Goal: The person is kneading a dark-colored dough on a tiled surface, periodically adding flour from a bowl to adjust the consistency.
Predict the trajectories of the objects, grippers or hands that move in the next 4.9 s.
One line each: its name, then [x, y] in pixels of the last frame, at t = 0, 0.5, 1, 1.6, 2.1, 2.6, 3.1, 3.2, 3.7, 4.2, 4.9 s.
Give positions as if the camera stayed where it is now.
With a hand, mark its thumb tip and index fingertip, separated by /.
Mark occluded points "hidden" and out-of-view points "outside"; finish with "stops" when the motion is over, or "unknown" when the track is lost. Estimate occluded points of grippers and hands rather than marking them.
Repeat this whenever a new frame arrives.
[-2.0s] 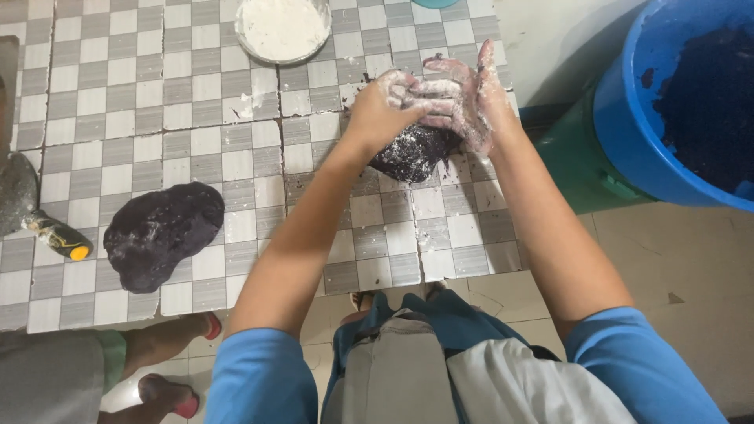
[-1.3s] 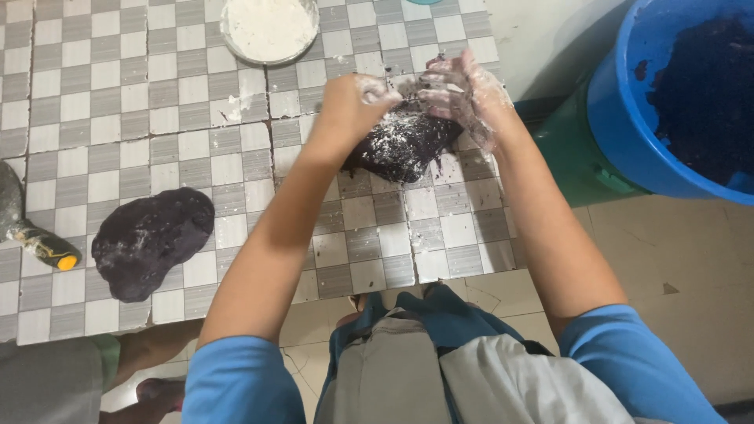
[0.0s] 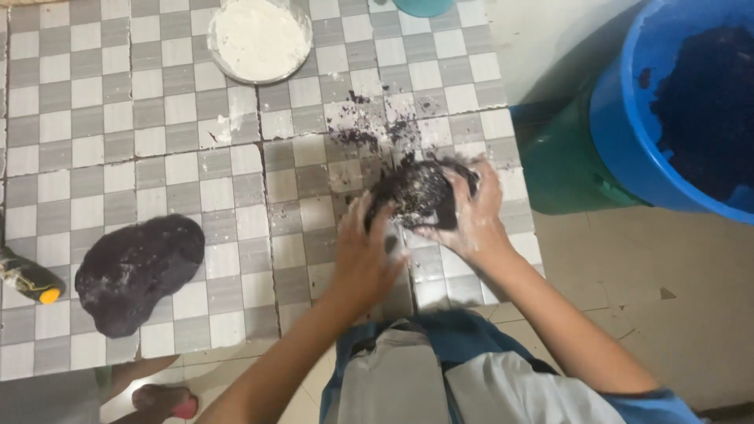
dark purple dough lump: [422, 194] [382, 115] [383, 110] [403, 181] [400, 168] [406, 195] [384, 108] [381, 93] [379, 106] [396, 171] [332, 227]
left hand: [410, 251]/[392, 200] [396, 112]/[382, 73] [381, 85]/[364, 73] [360, 192]/[349, 186] [406, 179]/[365, 153] [410, 251]/[388, 205] [417, 128]/[404, 98] [408, 95]/[392, 70] [410, 119]/[380, 87] [407, 222]/[403, 206] [346, 245]/[309, 213]
right hand: [414, 226]/[442, 166] [390, 125]/[388, 106] [383, 105]/[388, 81] [457, 179]/[457, 171] [407, 151]/[403, 131] [406, 273]/[405, 198] [387, 132]/[390, 108] [385, 117]/[384, 95] [383, 128]/[384, 99] [463, 210]/[457, 194] [384, 174]/[393, 131]

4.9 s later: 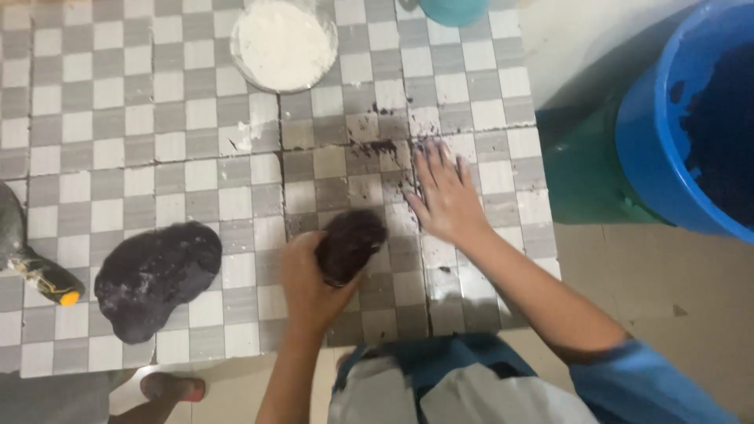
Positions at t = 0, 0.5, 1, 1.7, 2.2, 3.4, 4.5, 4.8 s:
dark purple dough lump: [350, 245] [356, 204] [356, 208] [358, 216] [352, 230] stops
left hand: [363, 264]/[328, 231] [373, 200]/[339, 194] [373, 216]/[333, 197] [385, 231]/[335, 204] [288, 64]/[294, 48] [407, 96]/[406, 88] [436, 133]/[445, 143] [417, 132]/[415, 139]
right hand: [404, 191]/[415, 148] [404, 181]/[404, 147] [414, 177]/[421, 136] [428, 233]/[437, 194] [426, 174]/[429, 140] [431, 180]/[436, 145] [449, 187]/[454, 151] [400, 219]/[398, 181]

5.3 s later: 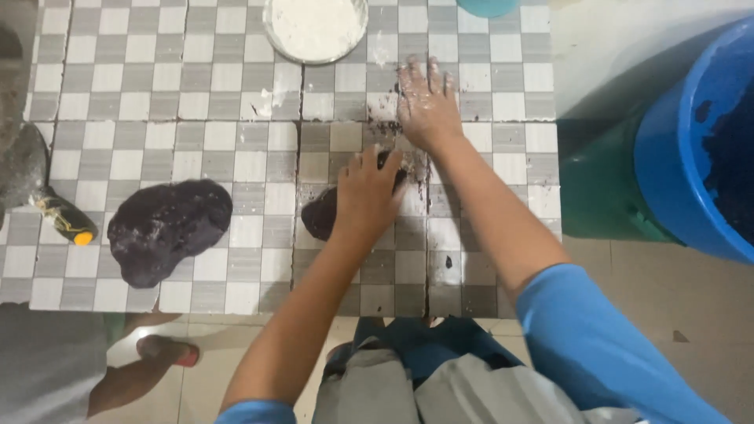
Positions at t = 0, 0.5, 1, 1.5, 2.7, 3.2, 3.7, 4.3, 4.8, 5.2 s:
dark purple dough lump: [351, 198] [335, 196] [339, 187] stops
left hand: [403, 187]/[396, 154] [334, 159]/[312, 147] [339, 140]/[318, 131] [339, 141]/[308, 128] [340, 138]/[317, 127] stops
right hand: [405, 101]/[404, 65] [400, 119]/[419, 78] [408, 155]/[400, 126] [407, 131]/[400, 107] [372, 68]/[389, 45] [398, 147]/[395, 134] [388, 201]/[389, 164] [350, 86]/[358, 54] [387, 188]/[383, 154] [381, 135]/[395, 102]

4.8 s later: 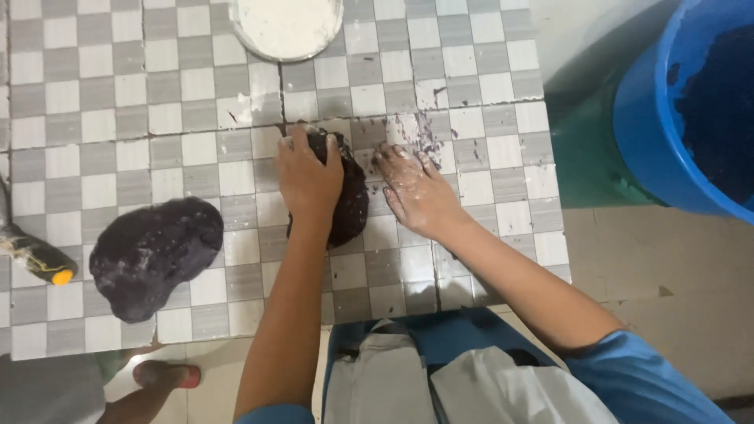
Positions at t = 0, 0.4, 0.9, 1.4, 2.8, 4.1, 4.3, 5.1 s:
right hand: [384, 186]/[375, 151] [371, 131]/[381, 95] [358, 145]/[360, 107] [354, 140]/[349, 111] [399, 231]/[406, 192] [439, 164]/[441, 160] [442, 171]/[444, 169] [431, 263]/[439, 170]

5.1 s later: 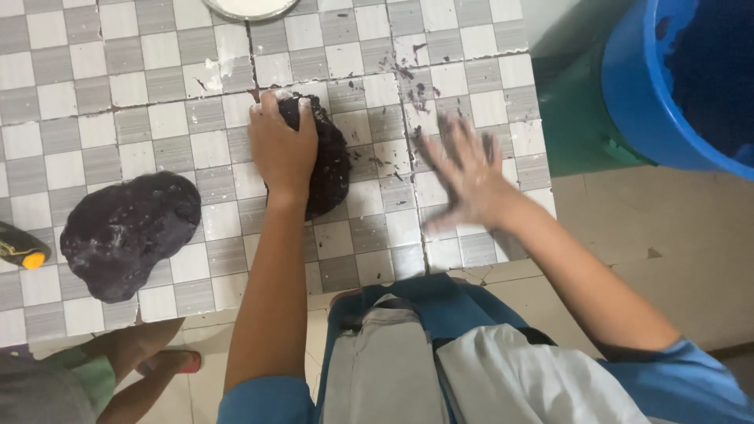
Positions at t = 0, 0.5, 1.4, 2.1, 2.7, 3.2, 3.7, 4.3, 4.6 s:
dark purple dough lump: [318, 158] [319, 158] [318, 158] [318, 157] [318, 156] [316, 161] [327, 154] [393, 128] [374, 149]
left hand: [302, 103]/[281, 99] [304, 99]/[278, 92] [303, 101]/[285, 100] [302, 101]/[280, 95] [302, 96]/[280, 93] [302, 99]/[276, 95] [325, 102]/[303, 93] [391, 159]/[365, 128] [376, 181]/[343, 141]
right hand: [416, 226]/[420, 129] [404, 179]/[437, 104] [408, 113]/[405, 77] [390, 143]/[401, 98] [394, 53]/[415, 15] [461, 131]/[463, 94] [396, 132]/[389, 99] [469, 33]/[426, 46] [361, 157]/[358, 110]

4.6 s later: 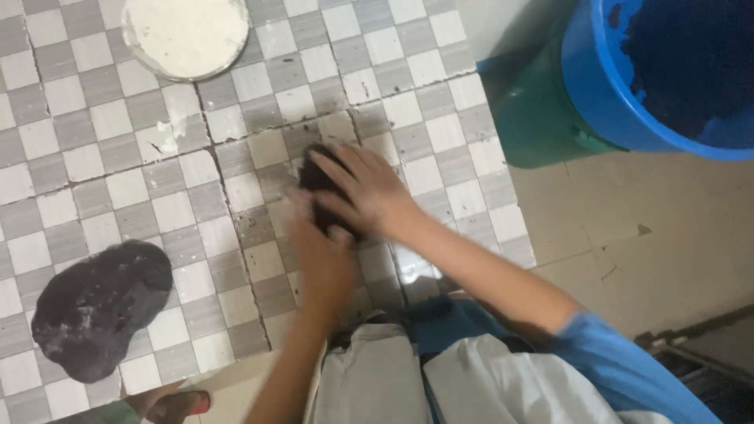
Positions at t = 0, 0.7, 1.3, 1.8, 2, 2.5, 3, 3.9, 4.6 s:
dark purple dough lump: [333, 194] [327, 90] [361, 161] [377, 178] [423, 222] [372, 82] [366, 73] [411, 159] [439, 240]
left hand: [340, 225]/[302, 191] [340, 45]/[324, 52] [406, 245]/[386, 200] [348, 169]/[332, 128] [456, 295]/[436, 235] [388, 44]/[377, 17] [369, 25]/[360, 2] [401, 132]/[377, 96] [429, 281]/[425, 219]
right hand: [321, 205]/[312, 159] [331, 44]/[335, 40] [397, 214]/[392, 182] [382, 156]/[368, 126] [440, 278]/[429, 221] [387, 45]/[384, 24] [379, 20]/[371, 4] [420, 121]/[402, 95] [461, 271]/[442, 197]

